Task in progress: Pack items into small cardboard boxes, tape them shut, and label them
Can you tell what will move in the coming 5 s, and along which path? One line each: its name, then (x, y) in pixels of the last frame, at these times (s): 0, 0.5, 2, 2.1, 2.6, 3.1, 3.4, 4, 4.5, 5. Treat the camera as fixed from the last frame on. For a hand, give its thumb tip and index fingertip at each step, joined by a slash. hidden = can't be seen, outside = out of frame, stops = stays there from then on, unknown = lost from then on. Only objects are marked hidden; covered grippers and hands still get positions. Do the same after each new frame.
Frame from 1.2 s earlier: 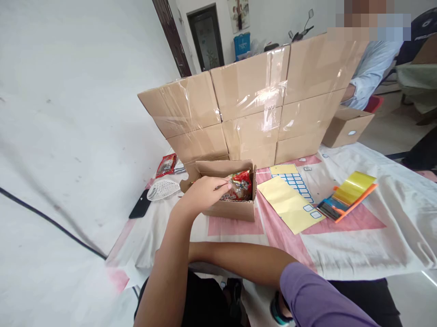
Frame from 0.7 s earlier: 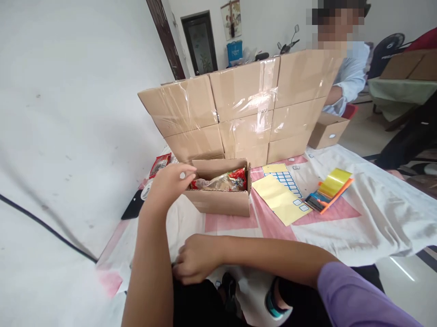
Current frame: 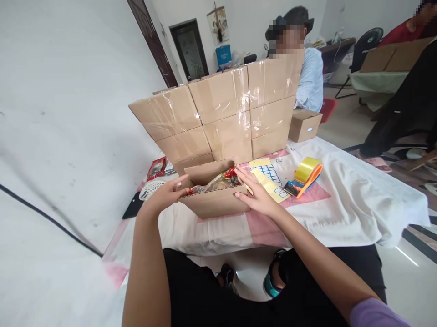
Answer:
tape dispenser with yellow roll: (304, 177) (304, 177) (304, 177) (304, 177) (304, 177) (304, 177) (303, 177) (299, 183) (269, 201) (272, 198)
left hand: (192, 190)/(190, 179) (178, 187)/(196, 181) (203, 182)/(193, 159) (205, 179)/(201, 160) (222, 190)/(219, 177) (227, 199)/(219, 181) (227, 198)/(218, 181) (230, 195)/(220, 183) (270, 218)/(267, 215) (275, 217)/(272, 219)
right hand: (235, 194)/(233, 170) (233, 195)/(230, 178) (239, 185)/(236, 170) (239, 184)/(240, 167) (239, 184)/(235, 175) (256, 185)/(256, 179) (315, 173)/(322, 178) (303, 175)/(301, 178) (287, 202)/(276, 190) (289, 192)/(280, 201)

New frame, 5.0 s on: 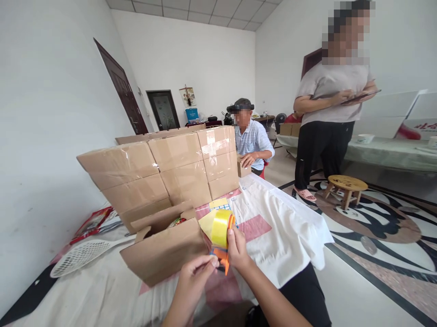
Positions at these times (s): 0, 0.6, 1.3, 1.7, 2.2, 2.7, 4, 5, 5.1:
tape dispenser with yellow roll: (221, 238) (238, 226) (237, 227) (232, 238) (228, 243) hidden (238, 218) stops
strip of clear tape: hidden (230, 265) (230, 268) (227, 280) (223, 276) (222, 282) (195, 262) (175, 279) (172, 278)
left hand: (218, 259)/(220, 262) (230, 271)/(229, 274) (233, 277)/(227, 279) (232, 277)/(227, 281) (229, 274)/(224, 281) (225, 275)/(224, 283) (192, 257)/(195, 267) (179, 261)/(186, 271) (175, 258)/(182, 267)
right hand: (230, 230)/(225, 240) (248, 213)/(246, 225) (247, 212)/(241, 220) (239, 216)/(238, 226) (231, 225)/(226, 227) unknown

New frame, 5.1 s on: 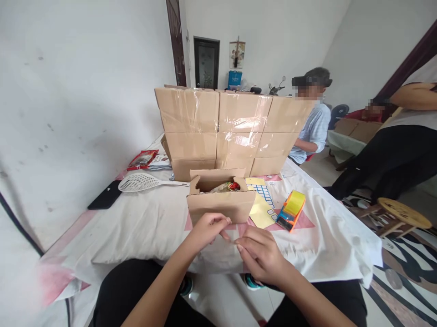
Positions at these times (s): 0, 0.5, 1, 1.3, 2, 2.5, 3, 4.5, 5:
strip of clear tape: (230, 235) (253, 199) (256, 188) (254, 187) (227, 191) (219, 186) (217, 187) hidden hidden
left hand: (231, 220)/(232, 228) (213, 205)/(214, 207) (207, 184)/(197, 168) (210, 184)/(200, 170) (219, 197)/(217, 187) (219, 207)/(215, 183) (216, 209)/(221, 193) (225, 209)/(227, 192) (226, 210)/(224, 190)
right hand: (242, 247)/(236, 251) (259, 198)/(262, 210) (260, 195)/(259, 195) (257, 194)/(257, 195) (236, 189)/(240, 196) (221, 178)/(224, 184) (222, 180)/(225, 187) (270, 208)/(265, 204) (275, 219)/(268, 211)

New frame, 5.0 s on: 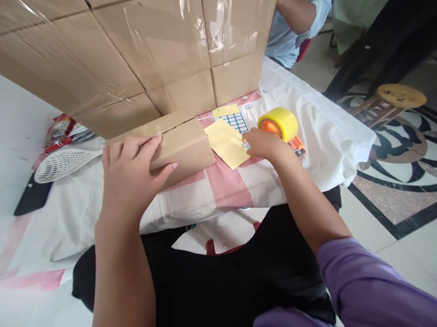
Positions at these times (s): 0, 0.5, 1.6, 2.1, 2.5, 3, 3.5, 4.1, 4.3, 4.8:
yellow label backing sheet: (227, 144) (228, 143) (228, 142) (229, 142) (223, 139) (228, 132) stops
small blue-edged white label: hidden hidden (247, 145) (247, 146) (240, 136) (243, 130) (215, 149) (207, 154) stops
left hand: (174, 163)/(160, 137) (175, 164)/(160, 136) (174, 164)/(161, 136) (174, 164)/(160, 136) (175, 164)/(161, 136) (174, 164)/(161, 135) (162, 168)/(154, 137) (165, 167)/(151, 139) stops
right hand: (252, 150)/(244, 144) (254, 153)/(248, 144) (252, 156)/(248, 145) (251, 145)/(250, 146) (246, 138)/(241, 143) (245, 135)/(243, 133) (222, 147)/(212, 139) (204, 148)/(205, 143) stops

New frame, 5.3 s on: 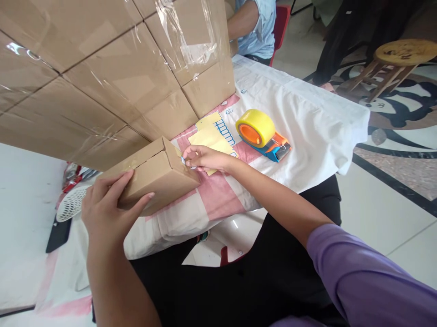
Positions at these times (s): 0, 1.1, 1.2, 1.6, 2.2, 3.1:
small blue-edged white label: (192, 166) (189, 164) (189, 164) (197, 153) (193, 157) (187, 164)
small blue-edged white label: (184, 161) (183, 161) (183, 161) (190, 148) (204, 150) (224, 152)
right hand: (187, 165)/(186, 159) (185, 162)/(185, 157) (186, 160)/(186, 157) (196, 149)/(194, 148) (226, 150)/(223, 144) (193, 162)/(188, 164)

